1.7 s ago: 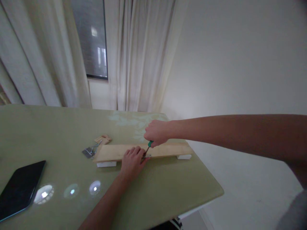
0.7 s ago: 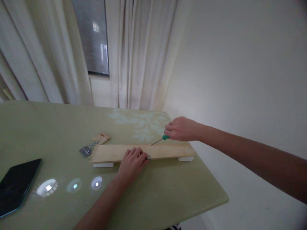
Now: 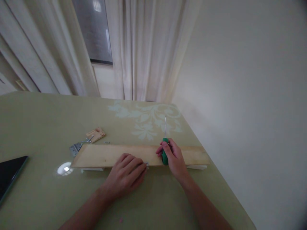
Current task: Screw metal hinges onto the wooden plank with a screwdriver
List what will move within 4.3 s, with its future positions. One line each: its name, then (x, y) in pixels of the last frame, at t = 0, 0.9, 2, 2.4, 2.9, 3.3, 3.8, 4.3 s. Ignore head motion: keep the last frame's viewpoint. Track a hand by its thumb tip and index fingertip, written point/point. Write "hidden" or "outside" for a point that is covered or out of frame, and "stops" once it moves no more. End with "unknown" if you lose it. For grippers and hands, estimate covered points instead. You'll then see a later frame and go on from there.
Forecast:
green-handled screwdriver: (166, 142) (164, 142) (158, 143) (157, 142) (160, 143) (161, 140) (162, 140) (174, 141)
left hand: (144, 169)/(147, 167) (140, 171)/(146, 169) (77, 138)/(76, 140) (82, 144)/(81, 147) (96, 137)/(97, 130) (151, 163)/(151, 165) (147, 163)/(149, 164) (147, 167)/(150, 163)
right hand: (163, 142)/(161, 146) (161, 142)/(160, 147) (160, 148)/(156, 143) (159, 148)/(156, 141) (161, 147)/(158, 140) (163, 145)/(160, 140) (164, 144)/(162, 140) (178, 130)/(185, 127)

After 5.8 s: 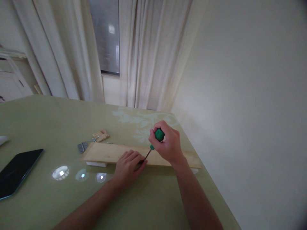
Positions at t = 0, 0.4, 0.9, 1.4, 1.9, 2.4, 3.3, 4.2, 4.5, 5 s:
left hand: (145, 160)/(143, 162) (145, 160)/(143, 162) (145, 160)/(144, 161) (145, 160)/(144, 161) (145, 163)/(144, 161) (142, 164)/(139, 164) (140, 167)/(143, 166) (141, 167)/(146, 165) (142, 167)/(147, 164) (141, 166)/(151, 161)
right hand: (152, 132)/(152, 135) (145, 137)/(146, 139) (145, 137)/(145, 136) (142, 139)/(141, 131) (144, 139)/(142, 126) (146, 139)/(142, 127) (149, 141)/(143, 128) (149, 139)/(143, 127) (149, 141)/(142, 125) (145, 143)/(143, 131)

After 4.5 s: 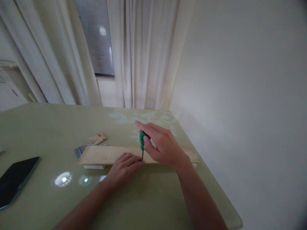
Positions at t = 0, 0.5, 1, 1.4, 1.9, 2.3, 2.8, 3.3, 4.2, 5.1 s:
left hand: (140, 166)/(145, 163) (139, 165)/(149, 159) stops
right hand: (142, 138)/(135, 124) (138, 141)/(136, 130) (141, 139)/(134, 127) (138, 140)/(136, 131) (141, 139)/(136, 130) (138, 139)/(140, 135) (137, 138)/(141, 137) (137, 137)/(143, 136) (140, 139)/(140, 135) (144, 139)/(135, 123)

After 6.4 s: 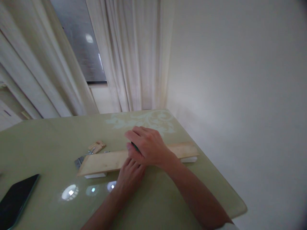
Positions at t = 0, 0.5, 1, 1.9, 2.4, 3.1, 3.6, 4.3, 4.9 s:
green-handled screwdriver: (135, 148) (136, 145) (139, 149) (140, 143) (141, 146) (139, 145) (140, 146) (143, 143) (140, 148)
left hand: (142, 166)/(148, 162) (145, 164)/(149, 158) (147, 162)/(148, 157) (144, 162)/(147, 157) (145, 162)/(148, 156) (145, 162)/(149, 155) (145, 162)/(149, 157) (144, 161)/(145, 161) (142, 157)/(142, 157)
right hand: (128, 145)/(127, 141) (134, 145)/(126, 137) (135, 142)/(127, 135) (133, 144)/(134, 137) (133, 144)/(132, 136) (133, 147)/(130, 136) (133, 146)/(131, 137) (137, 145)/(135, 130) (141, 146)/(134, 137)

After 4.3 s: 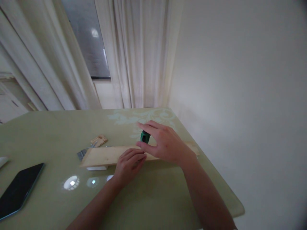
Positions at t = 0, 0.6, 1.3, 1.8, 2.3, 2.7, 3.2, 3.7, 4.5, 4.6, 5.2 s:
green-handled screwdriver: (145, 140) (142, 145) (144, 144) (143, 144) (139, 146) (137, 146) (140, 144) (162, 152) (162, 160) stops
left hand: (144, 158)/(146, 157) (143, 153)/(143, 154) (144, 164)/(141, 145) (145, 162)/(142, 144) (145, 162)/(140, 147) (146, 162)/(139, 150) (145, 162)/(141, 146) (141, 163)/(146, 151) (141, 162)/(140, 162) (141, 162)/(140, 162) (141, 157)/(139, 161)
right hand: (139, 142)/(137, 126) (143, 142)/(136, 133) (142, 142)/(137, 133) (141, 143)/(139, 134) (139, 144)/(136, 136) (137, 144)/(133, 137) (141, 144)/(140, 135) (170, 160)/(172, 161) (164, 174)/(160, 160) (163, 174)/(160, 158) (164, 174)/(162, 161)

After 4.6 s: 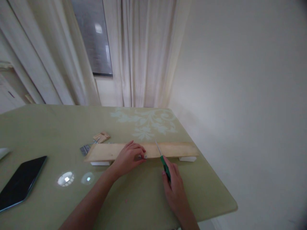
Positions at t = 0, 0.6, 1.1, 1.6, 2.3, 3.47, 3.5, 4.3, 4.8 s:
green-handled screwdriver: (163, 160) (163, 160) (170, 169) (166, 160) (170, 168) (170, 160) stops
left hand: (143, 159)/(143, 159) (145, 154)/(143, 158) (133, 162)/(139, 145) (124, 158)/(133, 145) (134, 160)/(137, 154) (133, 160)/(137, 155) (133, 160)/(137, 155) (130, 158)/(125, 165) (127, 158)/(123, 166)
right hand: (165, 171)/(163, 157) (166, 171)/(164, 160) (178, 170)/(173, 168) (175, 158)/(169, 157) (180, 156)/(175, 162) (181, 153)/(175, 159) stops

